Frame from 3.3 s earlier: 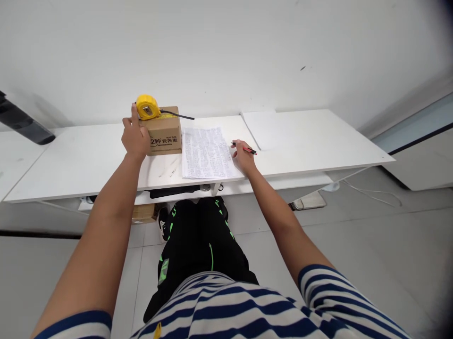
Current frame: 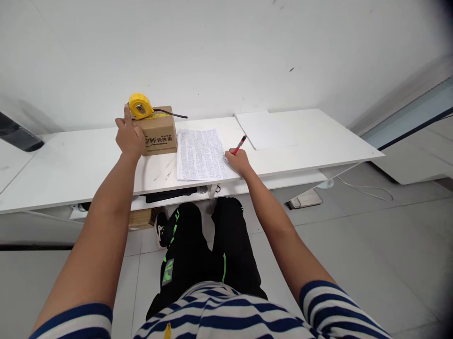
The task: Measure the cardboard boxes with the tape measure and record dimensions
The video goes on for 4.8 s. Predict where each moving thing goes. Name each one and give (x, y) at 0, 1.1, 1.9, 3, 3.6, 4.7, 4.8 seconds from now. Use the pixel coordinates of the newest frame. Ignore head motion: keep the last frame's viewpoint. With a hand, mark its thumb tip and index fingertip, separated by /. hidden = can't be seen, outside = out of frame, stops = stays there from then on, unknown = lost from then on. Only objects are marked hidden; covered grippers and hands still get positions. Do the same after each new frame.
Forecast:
yellow tape measure: (140, 106) (140, 106) (140, 106) (147, 111) (138, 115) stops
small printed cardboard box: (159, 133) (159, 133) (154, 136) (155, 144) (154, 152) (157, 147) (157, 148)
left hand: (137, 121)/(124, 109) (134, 131)/(126, 112) (134, 133)/(126, 115) (153, 146)/(144, 136) (139, 132)/(144, 138) (124, 115)/(133, 129) (125, 121)/(131, 132)

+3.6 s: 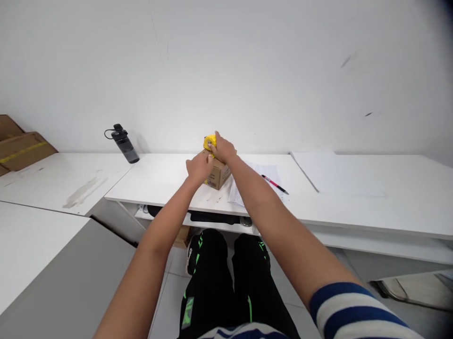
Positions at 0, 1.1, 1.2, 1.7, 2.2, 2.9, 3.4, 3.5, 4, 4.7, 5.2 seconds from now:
yellow tape measure: (210, 142) (209, 142) (209, 144) (209, 142) (217, 151) (219, 146) (218, 146) (218, 146) (215, 145) (249, 161) (225, 150)
left hand: (210, 154)/(211, 159) (200, 142)/(202, 151) (199, 145)/(200, 154) (203, 148)/(201, 154) unknown
right hand: (211, 143)/(217, 132) (208, 146)/(207, 136) (207, 148)/(206, 138) (208, 149)/(206, 140) (218, 155)/(217, 145) (218, 151)/(218, 141) (218, 151)/(217, 139) (217, 151)/(216, 139) (214, 150)/(213, 139) (245, 166)/(243, 155) (222, 154)/(223, 144)

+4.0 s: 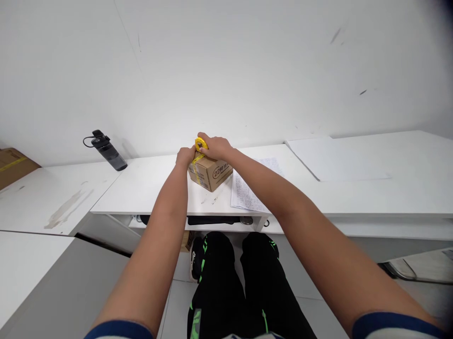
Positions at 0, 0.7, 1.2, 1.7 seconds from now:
yellow tape measure: (202, 144) (239, 158) (213, 149) (199, 144)
right hand: (201, 149)/(199, 138) (235, 164)/(232, 152) (210, 153)/(210, 142) (198, 149)/(198, 136)

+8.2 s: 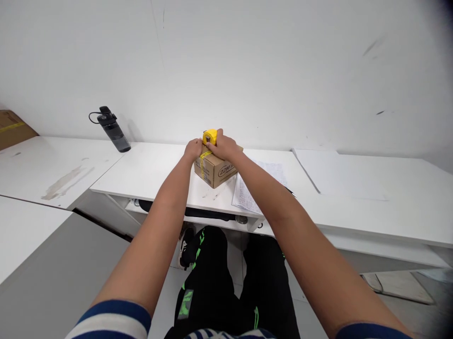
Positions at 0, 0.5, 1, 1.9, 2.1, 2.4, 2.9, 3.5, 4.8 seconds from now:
yellow tape measure: (210, 137) (211, 138) (222, 147) (241, 169) (245, 172) (240, 180) (236, 170) (232, 164) (240, 154)
small printed cardboard box: (217, 167) (218, 167) (217, 168) (220, 164) (219, 164) (219, 162) (218, 163) (216, 173) (223, 178)
left hand: (200, 139)/(203, 147) (203, 142)/(205, 148) (207, 139)/(206, 147) (213, 141)/(205, 148) (214, 140)/(205, 148) (214, 140)/(205, 148) (213, 141)/(206, 151) (214, 146)/(207, 157) (206, 142)/(200, 151)
right hand: (207, 143)/(214, 137) (209, 146)/(214, 135) (218, 157)/(228, 148) (234, 175)/(246, 169) (239, 180)/(251, 177) (236, 187)/(247, 185) (229, 176)/(241, 175) (225, 169)/(238, 161) (241, 162)/(246, 147)

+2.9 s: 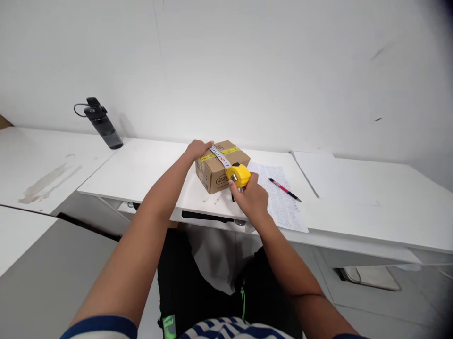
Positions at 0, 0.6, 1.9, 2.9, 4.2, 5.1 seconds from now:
yellow tape measure: (239, 174) (236, 168) (245, 159) (282, 173) (199, 154) (184, 164)
small printed cardboard box: (220, 167) (219, 178) (228, 185) (228, 185) (199, 185) (198, 192)
left hand: (214, 142)/(206, 152) (216, 148)/(208, 159) (209, 144)/(202, 154) (198, 163)/(187, 170) (197, 201)/(171, 174) (193, 183)/(175, 163)
right hand: (232, 182)/(244, 179) (230, 175)/(242, 166) (247, 168)/(251, 151) (279, 185)/(284, 161) (194, 167)/(196, 142) (183, 173)/(177, 153)

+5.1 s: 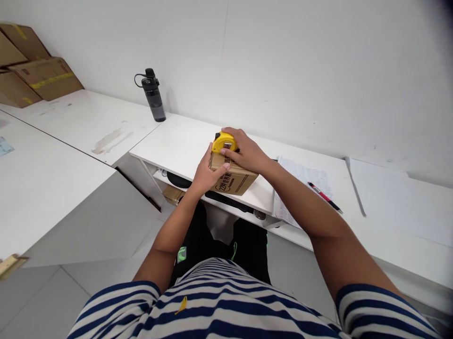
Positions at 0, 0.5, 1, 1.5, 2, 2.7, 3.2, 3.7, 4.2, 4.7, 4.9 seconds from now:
yellow tape measure: (224, 143) (225, 145) (229, 145) (243, 152) (276, 163) (285, 174) (276, 160) (228, 148) (266, 141) (250, 150) (245, 145)
small printed cardboard box: (233, 172) (234, 171) (234, 173) (236, 171) (238, 166) (240, 166) (239, 167) (235, 176) (232, 168) (227, 164) (237, 172)
left hand: (229, 163)/(214, 140) (223, 158)/(212, 144) (221, 157)/(216, 147) (220, 159)/(218, 148) (220, 155)/(218, 146) (221, 154)/(219, 147) (220, 155)/(218, 147) (219, 158)/(216, 149) (208, 153)/(208, 148) (197, 155)/(202, 162) (207, 166)/(210, 176)
right hand: (222, 151)/(220, 131) (222, 151)/(218, 134) (226, 152)/(222, 135) (238, 158)/(234, 143) (271, 170)/(269, 153) (279, 180)/(279, 163) (268, 168)/(269, 147) (228, 156)/(223, 134) (255, 153)/(273, 118) (247, 158)/(256, 132) (243, 153)/(248, 127)

